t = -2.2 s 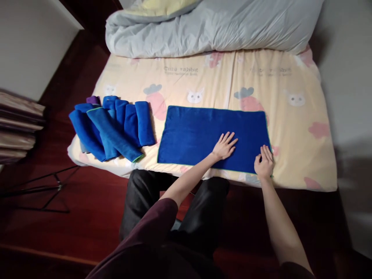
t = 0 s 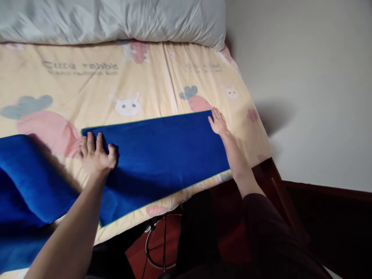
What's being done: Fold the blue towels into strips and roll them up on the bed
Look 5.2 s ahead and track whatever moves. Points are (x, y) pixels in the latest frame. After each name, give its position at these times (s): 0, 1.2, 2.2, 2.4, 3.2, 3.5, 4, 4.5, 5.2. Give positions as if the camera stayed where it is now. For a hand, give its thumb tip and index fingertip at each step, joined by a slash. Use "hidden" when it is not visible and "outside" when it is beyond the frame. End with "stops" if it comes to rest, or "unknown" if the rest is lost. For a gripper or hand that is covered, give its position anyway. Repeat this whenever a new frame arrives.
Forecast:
blue towel with green trim: (165, 160) (165, 160) (165, 160) (165, 160) (176, 154) (174, 154) (175, 155) (184, 154) (271, 222)
left hand: (113, 145)/(99, 133) (120, 241)/(110, 222) outside/(97, 261) outside/(98, 261) (172, 128)/(175, 122) (170, 117)/(171, 114) (169, 110)/(168, 106) (164, 90)/(164, 84) unknown
right hand: (207, 117)/(210, 109) (224, 168)/(225, 157) (188, 199)/(190, 196) (188, 189)/(189, 191) (188, 183)/(183, 181) (188, 184)/(181, 181) (189, 186)/(183, 182) unknown

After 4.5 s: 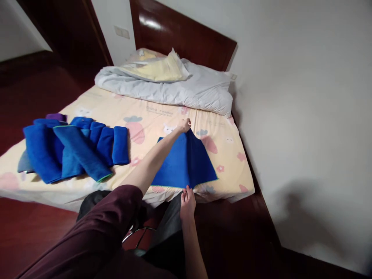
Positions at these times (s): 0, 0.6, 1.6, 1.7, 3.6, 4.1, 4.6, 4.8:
blue towel with green trim: (187, 160) (202, 152) (170, 165) (165, 173) (166, 158) (164, 166) stops
left hand: (189, 126)/(190, 124) (175, 85)/(176, 86) (93, 86)/(98, 79) (80, 102)/(87, 92) (132, 171)/(131, 171) (129, 182)/(128, 182) (141, 157)/(140, 156) (143, 149)/(143, 146)

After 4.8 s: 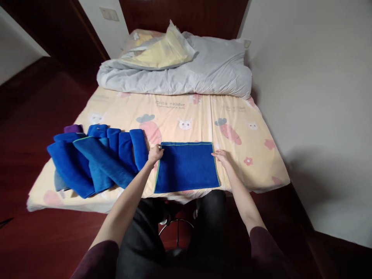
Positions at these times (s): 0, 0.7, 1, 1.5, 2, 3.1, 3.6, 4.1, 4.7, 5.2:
blue towel with green trim: (187, 166) (187, 166) (186, 165) (186, 157) (186, 159) (188, 158) (188, 162) (186, 168) (187, 165) (187, 163)
left hand: (163, 150)/(162, 147) (164, 143)/(163, 144) (165, 142)/(164, 143) (164, 138)/(165, 136) (179, 149)/(176, 142) (157, 183)/(157, 181) unknown
right hand: (210, 153)/(216, 153) (211, 144)/(211, 144) (211, 143)/(210, 143) (208, 139)/(208, 137) (197, 148)/(199, 141) unknown

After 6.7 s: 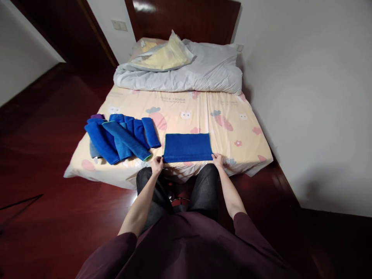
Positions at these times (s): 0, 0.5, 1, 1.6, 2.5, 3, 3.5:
left hand: (163, 157)/(163, 158) (172, 163)/(173, 157) (168, 162)/(173, 156) (162, 166)/(167, 160) (164, 158)/(161, 158) stops
right hand: (212, 154)/(212, 156) (204, 160)/(201, 155) (209, 159)/(203, 155) (212, 159)/(208, 157) (210, 154)/(212, 157) unknown

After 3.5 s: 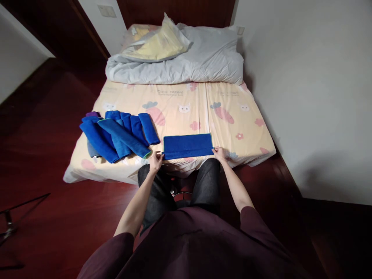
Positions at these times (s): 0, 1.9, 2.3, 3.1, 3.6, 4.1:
left hand: (163, 154)/(161, 152) (164, 158)/(164, 158) (165, 158)/(163, 158) (164, 157)/(162, 156) (166, 159)/(168, 154) (170, 158)/(174, 151)

